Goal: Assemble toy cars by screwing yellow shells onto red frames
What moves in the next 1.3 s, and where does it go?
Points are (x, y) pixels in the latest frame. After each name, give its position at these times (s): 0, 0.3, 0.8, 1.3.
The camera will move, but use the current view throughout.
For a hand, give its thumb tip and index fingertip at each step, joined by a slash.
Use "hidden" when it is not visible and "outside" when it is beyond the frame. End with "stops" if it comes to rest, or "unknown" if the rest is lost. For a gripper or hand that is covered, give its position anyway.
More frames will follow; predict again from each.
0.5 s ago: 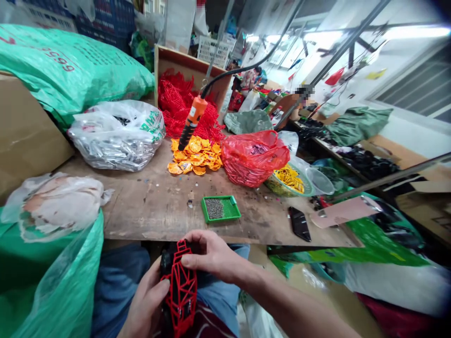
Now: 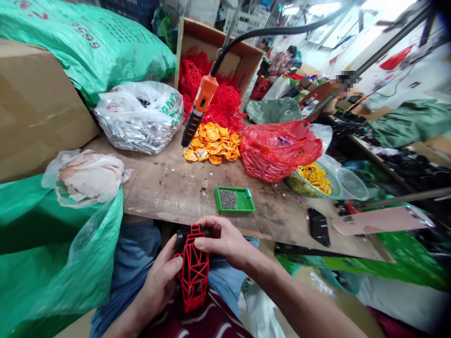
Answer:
red toy car frame with black wheels: (194, 269) (189, 267) (170, 275) (148, 282)
left hand: (185, 254)/(194, 236) (183, 250)/(192, 234) (168, 251)/(180, 237) (148, 252)/(165, 241)
right hand: (195, 245)/(193, 235) (190, 244)/(190, 236) (170, 250)/(172, 238) (141, 256)/(156, 245)

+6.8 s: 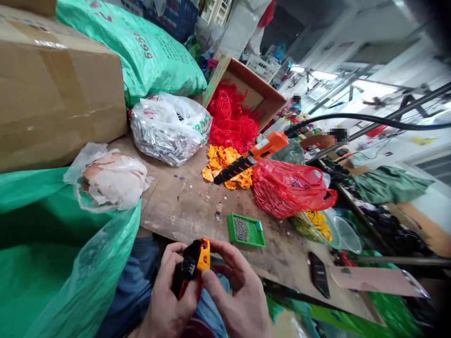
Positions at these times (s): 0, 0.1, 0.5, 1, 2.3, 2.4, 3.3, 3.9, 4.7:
red toy car frame with black wheels: (187, 273) (190, 273) (198, 272) (204, 267) (206, 306) (205, 306) (208, 309) (213, 301) (213, 286)
yellow car shell with blue stripes: (204, 254) (207, 257) (215, 257) (219, 255) (211, 260) (210, 260) (212, 266) (214, 263) (213, 258)
orange electric screwdriver: (254, 157) (254, 157) (254, 157) (254, 157) (254, 157) (254, 157) (254, 157) (254, 157) (240, 145)
left hand: (193, 269)/(192, 268) (194, 273)/(193, 273) (199, 282)/(198, 275) (204, 279)/(203, 270) (208, 273)/(210, 261) (209, 272)/(210, 263) (213, 277)/(212, 267) (218, 271)/(211, 268) (219, 262)/(213, 265)
right hand: (204, 272)/(208, 244) (207, 273)/(211, 245) (217, 275)/(217, 249) (225, 275)/(220, 251) (211, 256)/(210, 256) (211, 257)/(209, 256) (216, 271)/(211, 260) (223, 265)/(218, 248) (249, 148)/(253, 142)

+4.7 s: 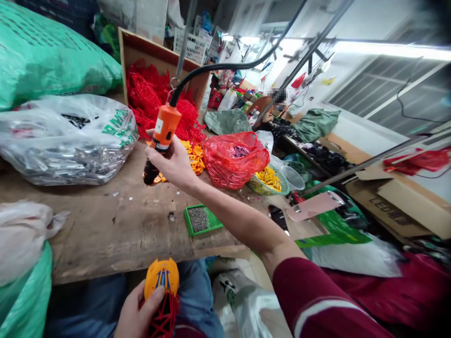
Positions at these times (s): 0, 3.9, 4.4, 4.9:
red toy car frame with black wheels: (163, 313) (185, 298) stops
yellow car shell with blue stripes: (162, 278) (185, 261) stops
orange electric screwdriver: (162, 141) hidden hidden (237, 232)
left hand: (164, 283)/(167, 284) (189, 263)/(189, 276) stops

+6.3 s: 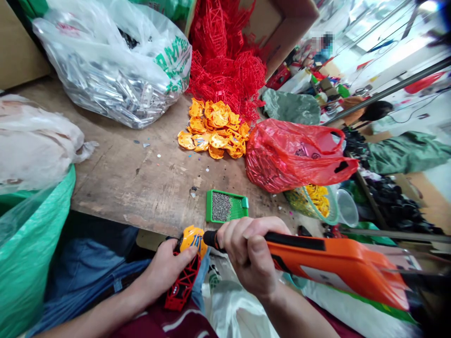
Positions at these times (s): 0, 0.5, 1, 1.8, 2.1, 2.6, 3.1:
red toy car frame with black wheels: (184, 277) (183, 278) (182, 279) (182, 279) (185, 273) (188, 270) (189, 269)
orange electric screwdriver: hidden (289, 249) (275, 233) (338, 213) (318, 200) (312, 195) (306, 191)

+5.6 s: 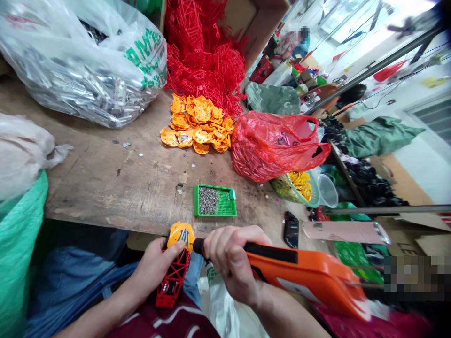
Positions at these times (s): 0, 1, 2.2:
orange electric screwdriver: (278, 268) (300, 189) (281, 183)
right hand: (231, 249)/(230, 265) (278, 172)/(279, 175) (263, 170)/(266, 175)

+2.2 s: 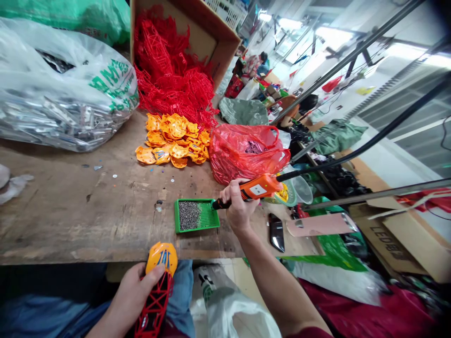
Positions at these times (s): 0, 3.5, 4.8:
red toy car frame with black wheels: (155, 301) (150, 312) (142, 326)
yellow car shell with blue stripes: (162, 258) (156, 264) (153, 274)
orange electric screwdriver: (249, 192) (237, 243) (259, 179)
left hand: (167, 263)/(164, 278) (159, 275)/(159, 283) (153, 280)/(158, 290)
right hand: (232, 181)/(237, 185) (129, 271)/(140, 263) (189, 217)/(197, 201)

